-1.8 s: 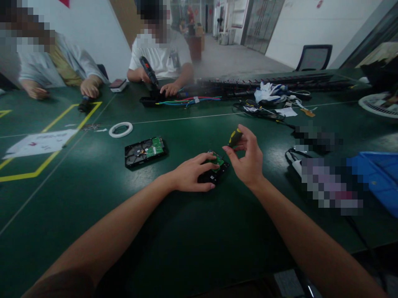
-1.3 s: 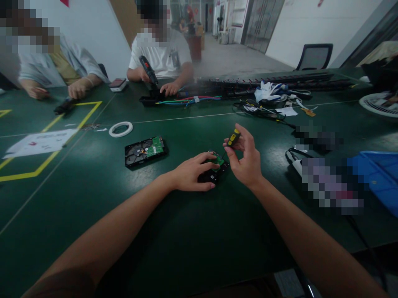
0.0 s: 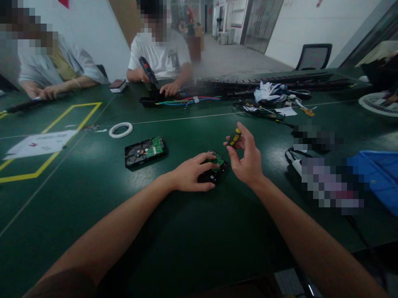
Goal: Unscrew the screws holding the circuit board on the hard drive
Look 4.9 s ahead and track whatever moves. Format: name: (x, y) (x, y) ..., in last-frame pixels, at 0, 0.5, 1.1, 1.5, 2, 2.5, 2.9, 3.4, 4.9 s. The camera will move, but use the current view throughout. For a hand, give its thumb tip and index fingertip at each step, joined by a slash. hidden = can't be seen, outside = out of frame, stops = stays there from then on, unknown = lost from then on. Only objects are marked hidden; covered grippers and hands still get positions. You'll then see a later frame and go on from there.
right hand: (230, 147)/(237, 124) (229, 147)/(239, 123) (228, 149)/(233, 125) (228, 148)/(235, 126) (227, 147)/(234, 127) (227, 149)/(233, 127) (229, 148)/(233, 128) (227, 147)/(232, 129) (230, 149)/(231, 131)

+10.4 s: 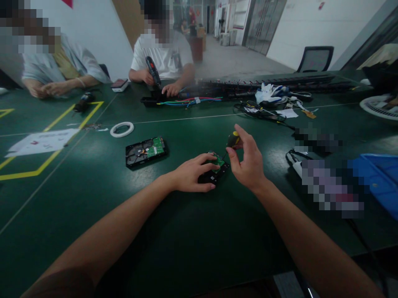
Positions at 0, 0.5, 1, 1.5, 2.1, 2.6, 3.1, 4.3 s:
right hand: (231, 148)/(233, 126) (230, 150)/(230, 129) (230, 149)/(231, 127) (225, 149)/(238, 134) (230, 149)/(235, 127) (229, 149)/(231, 130) (230, 148)/(232, 130) (231, 148)/(235, 126)

